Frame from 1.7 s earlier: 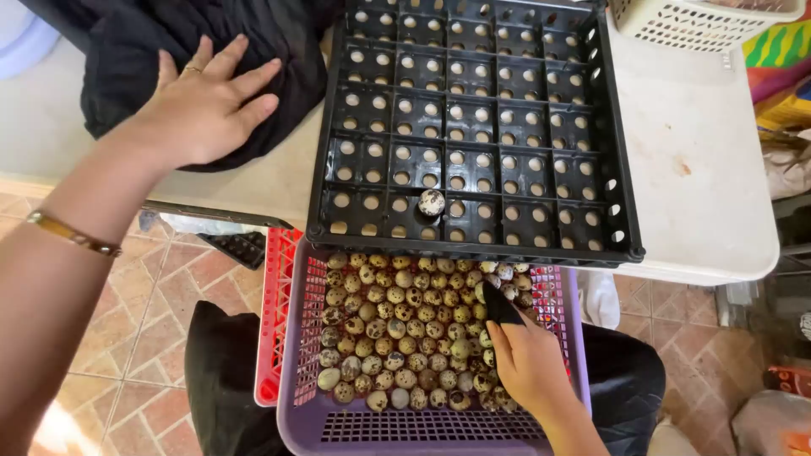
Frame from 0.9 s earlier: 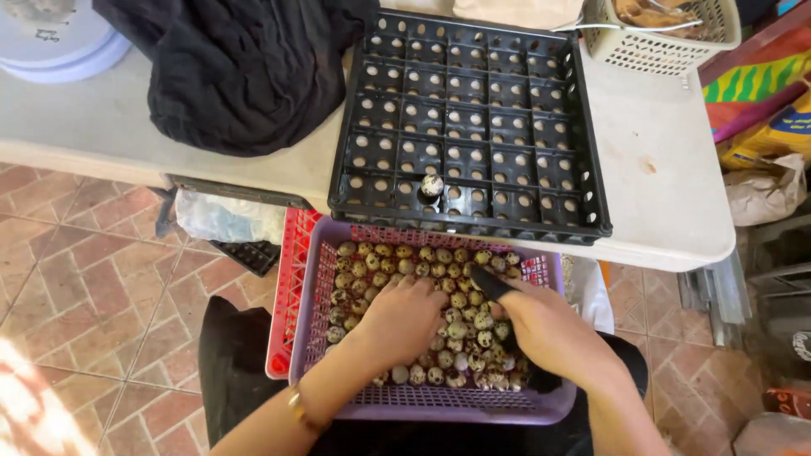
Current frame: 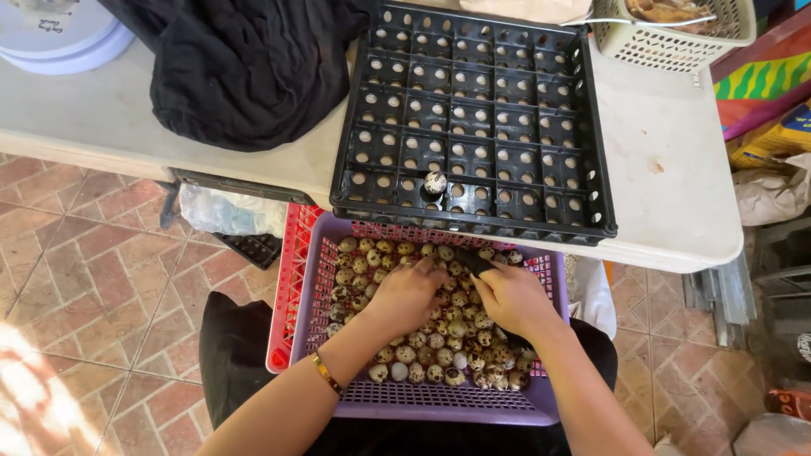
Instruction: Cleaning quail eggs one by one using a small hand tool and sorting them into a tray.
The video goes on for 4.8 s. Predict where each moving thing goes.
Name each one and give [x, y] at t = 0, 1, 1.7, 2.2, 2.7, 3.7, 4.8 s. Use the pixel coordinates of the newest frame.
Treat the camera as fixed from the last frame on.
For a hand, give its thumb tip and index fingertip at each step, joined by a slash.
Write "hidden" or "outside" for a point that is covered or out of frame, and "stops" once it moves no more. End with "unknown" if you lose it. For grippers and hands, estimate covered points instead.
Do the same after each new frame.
small black wiping cloth: [479, 266] [551, 333] [550, 339] [554, 346] [557, 337] [462, 308] [459, 314]
left hand: [441, 304]/[443, 281] [336, 277]/[349, 273] [308, 268]/[333, 267] [312, 271]/[335, 271] [318, 272]/[335, 270] [426, 292]/[440, 282] [425, 294]/[440, 281]
right hand: [474, 282]/[487, 292] [553, 315]/[576, 324] [551, 317]/[556, 331] [549, 324]/[555, 334] [558, 312]/[586, 337] [475, 317]/[463, 317] [469, 319]/[461, 314]

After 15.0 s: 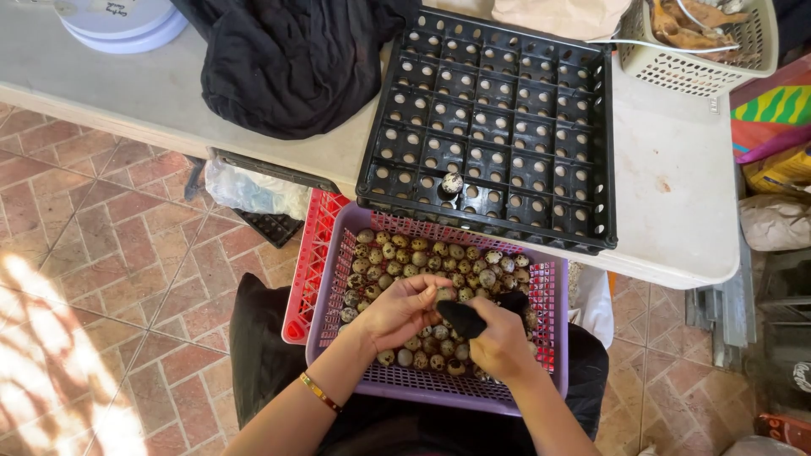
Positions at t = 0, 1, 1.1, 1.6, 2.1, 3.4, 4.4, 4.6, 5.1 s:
small black wiping cloth: [464, 318] [467, 315] [465, 317] [472, 310] [474, 309] [468, 315] [474, 304] stops
right hand: [462, 317]/[461, 309] [469, 314]/[458, 308] [467, 318]/[460, 306] [476, 312]/[461, 304] [481, 312]/[473, 313] [471, 314]/[461, 309] [481, 314]/[483, 328] [477, 310]/[473, 316] [480, 313]/[472, 318]

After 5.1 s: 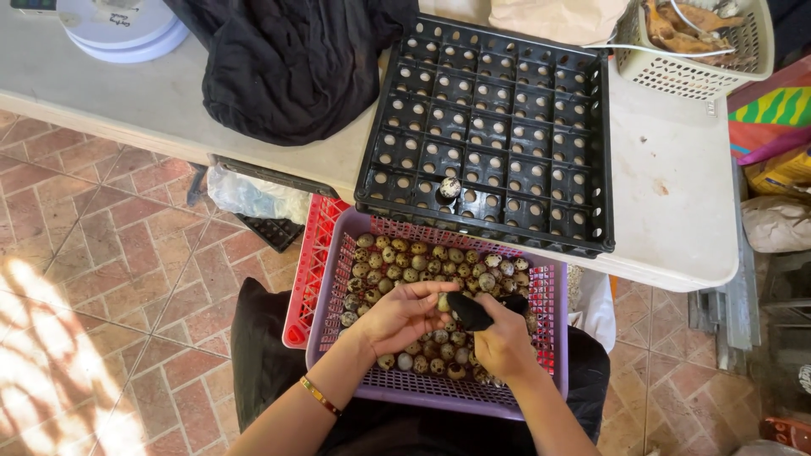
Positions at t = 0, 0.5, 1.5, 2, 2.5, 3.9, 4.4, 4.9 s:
small black wiping cloth: [471, 312] [464, 316] [462, 318] [463, 321] [466, 316] [472, 285] stops
pale greenish quail egg: [445, 303] [444, 295] [444, 294] [445, 297] [446, 295] [445, 279] stops
left hand: [439, 301]/[456, 288] [438, 298]/[448, 283] [436, 293]/[451, 272] [437, 299]/[450, 286] [438, 297]/[452, 282] [438, 277]/[452, 267] stops
right hand: [479, 316]/[471, 320] [470, 320]/[464, 313] [464, 321]/[460, 311] [447, 334]/[464, 331] [467, 317]/[472, 323] [481, 301]/[482, 307] [485, 299]/[488, 306] [482, 304]/[478, 300]

